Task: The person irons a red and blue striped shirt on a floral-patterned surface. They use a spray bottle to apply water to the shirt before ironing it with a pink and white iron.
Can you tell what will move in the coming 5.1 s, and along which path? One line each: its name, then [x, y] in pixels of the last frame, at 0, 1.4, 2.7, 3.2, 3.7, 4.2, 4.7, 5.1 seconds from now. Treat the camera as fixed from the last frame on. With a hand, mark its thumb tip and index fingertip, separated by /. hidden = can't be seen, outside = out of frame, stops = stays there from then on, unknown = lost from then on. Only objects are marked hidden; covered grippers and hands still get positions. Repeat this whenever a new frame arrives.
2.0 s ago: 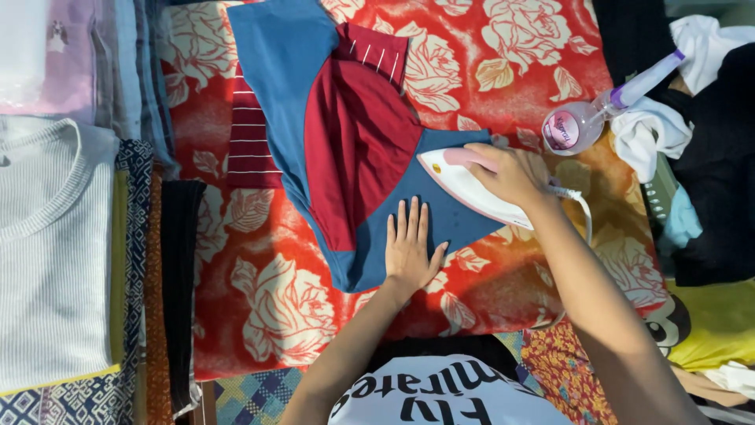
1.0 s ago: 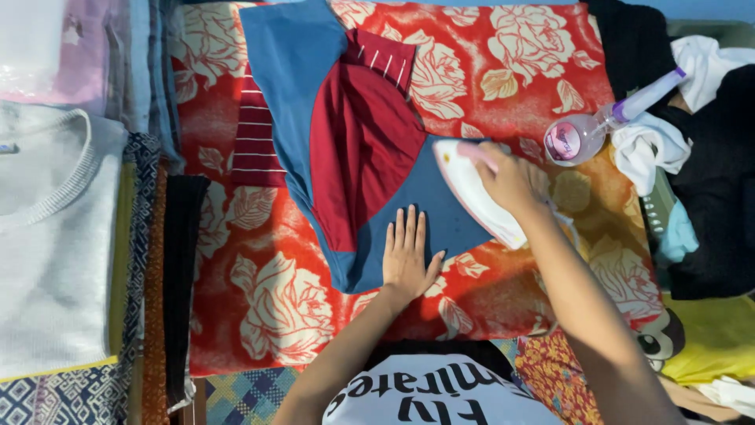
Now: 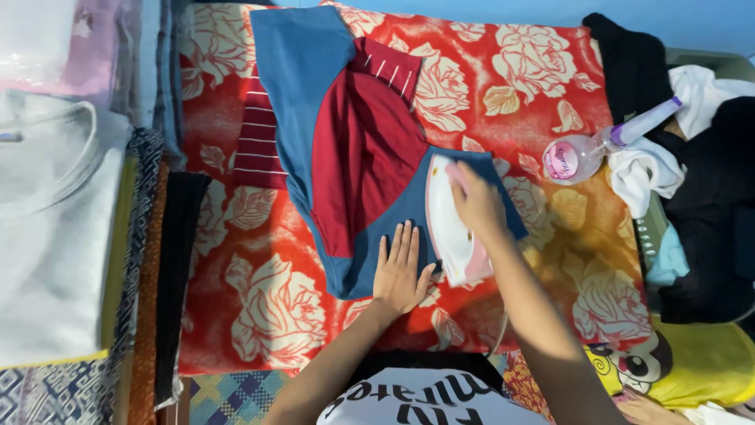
pink and white iron: [459, 221] [437, 204] [466, 263] [485, 239] [482, 220] [476, 233] [449, 215] [449, 208]
left hand: [435, 266]/[417, 230] [398, 265]/[388, 234] [427, 250]/[419, 220] [442, 258]/[428, 223] [442, 258]/[428, 224] [437, 253]/[424, 223] [413, 249]/[413, 225] [415, 249]/[412, 224]
right hand: [453, 181]/[457, 164] [443, 156]/[455, 141] [460, 228]/[465, 201] [481, 205]/[481, 178] [477, 186]/[474, 161] [470, 196]/[471, 170] [448, 176]/[450, 155] [447, 167]/[452, 147]

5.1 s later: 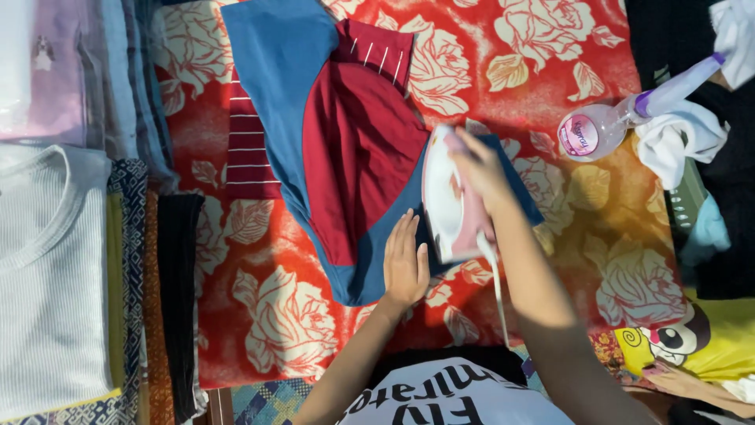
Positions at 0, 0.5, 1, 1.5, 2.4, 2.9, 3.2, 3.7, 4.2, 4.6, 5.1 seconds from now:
pink and white iron: [455, 195] [466, 243] [505, 206] [516, 211] [511, 199] [471, 222] [451, 229] [431, 243] [416, 252] [406, 247] [419, 243]
left hand: [421, 243]/[417, 217] [425, 244]/[420, 217] [461, 240]/[439, 204] [466, 242]/[442, 205] [436, 235]/[431, 213] [321, 243]/[312, 244] [319, 234]/[319, 247] [307, 261]/[315, 272] [308, 263]/[316, 273] [312, 265]/[319, 274] [318, 264]/[320, 273]
right hand: [450, 152]/[455, 128] [450, 216]/[450, 179] [480, 171]/[491, 146] [492, 174]/[501, 151] [486, 166]/[504, 155] [444, 214]/[462, 216] [423, 221]/[441, 221] [395, 235]/[415, 235] [377, 254]/[399, 251] [364, 245]/[384, 244] [382, 244]/[402, 240]

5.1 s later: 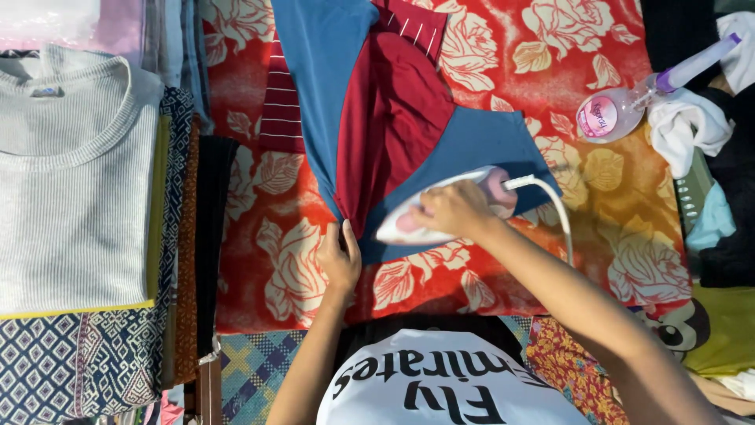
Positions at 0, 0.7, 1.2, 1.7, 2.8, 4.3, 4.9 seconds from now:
pink and white iron: [448, 208] [453, 223] [448, 222] [448, 223] [460, 210] [466, 212] [536, 183]
right hand: [412, 205]/[431, 205] [418, 229]/[438, 229] [409, 216]/[427, 220] [404, 218]/[420, 221] [419, 204]/[437, 207] [421, 206]/[439, 211] [529, 136]/[542, 134]

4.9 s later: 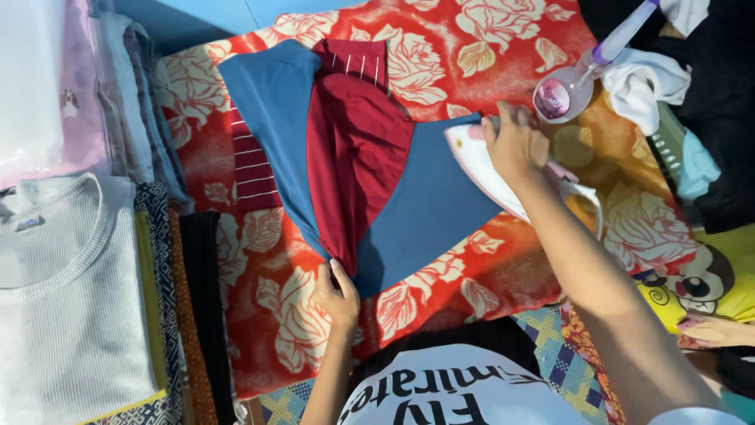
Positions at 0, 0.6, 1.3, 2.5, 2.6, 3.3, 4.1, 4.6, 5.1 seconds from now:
pink and white iron: [501, 170] [496, 175] [501, 166] [460, 183] [462, 201] [461, 195] [485, 161] [464, 168] [427, 238]
right hand: [479, 127]/[493, 121] [466, 145]/[476, 128] [473, 131]/[487, 115] [431, 148]/[442, 134] [431, 165]/[442, 150] [434, 162]/[443, 145] [456, 132]/[465, 112] [435, 149]/[436, 127] [388, 244]/[378, 232]

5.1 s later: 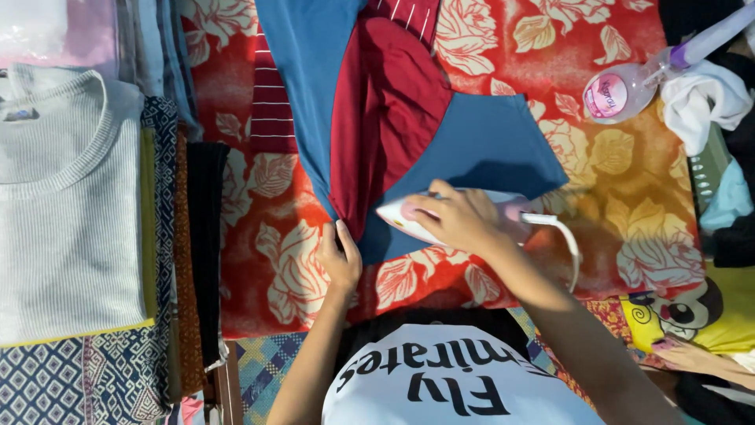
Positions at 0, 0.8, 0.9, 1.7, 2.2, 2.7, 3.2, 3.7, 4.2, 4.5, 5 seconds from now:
pink and white iron: [455, 220] [444, 218] [445, 229] [448, 229] [502, 191] [488, 198] [472, 211] [510, 211] [543, 172] [534, 153] [521, 160]
right hand: [413, 217]/[405, 203] [397, 235]/[393, 223] [401, 253]/[392, 241] [400, 250]/[397, 232] [461, 182]/[462, 165] [449, 193]/[447, 177] [433, 201]/[429, 185] [490, 186]/[490, 176] [532, 116]/[541, 127] [524, 104]/[536, 109] [509, 105]/[518, 111]

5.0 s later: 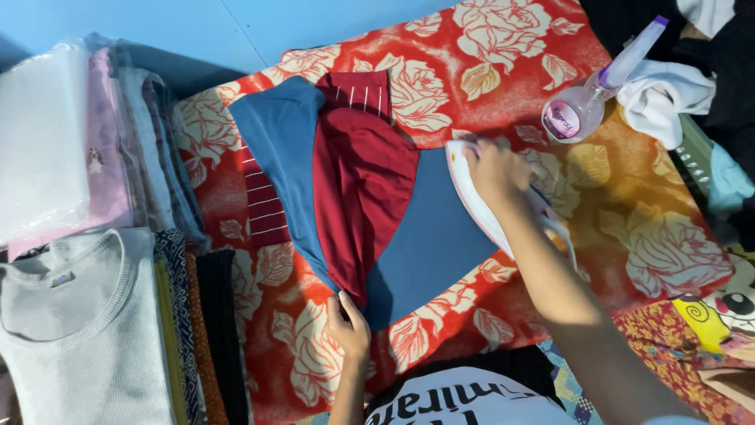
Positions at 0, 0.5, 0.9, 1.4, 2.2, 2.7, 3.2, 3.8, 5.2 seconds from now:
pink and white iron: [493, 196] [493, 239] [469, 192] [480, 211] [467, 269] [445, 297] [525, 213] [509, 224] [457, 263]
right hand: [465, 151]/[477, 153] [461, 202]/[471, 196] [439, 146]/[453, 143] [451, 171]/[463, 166] [430, 259]/[429, 242] [402, 323]/[398, 308] [493, 175]/[503, 168] [474, 196]/[477, 182] [424, 278]/[414, 261]

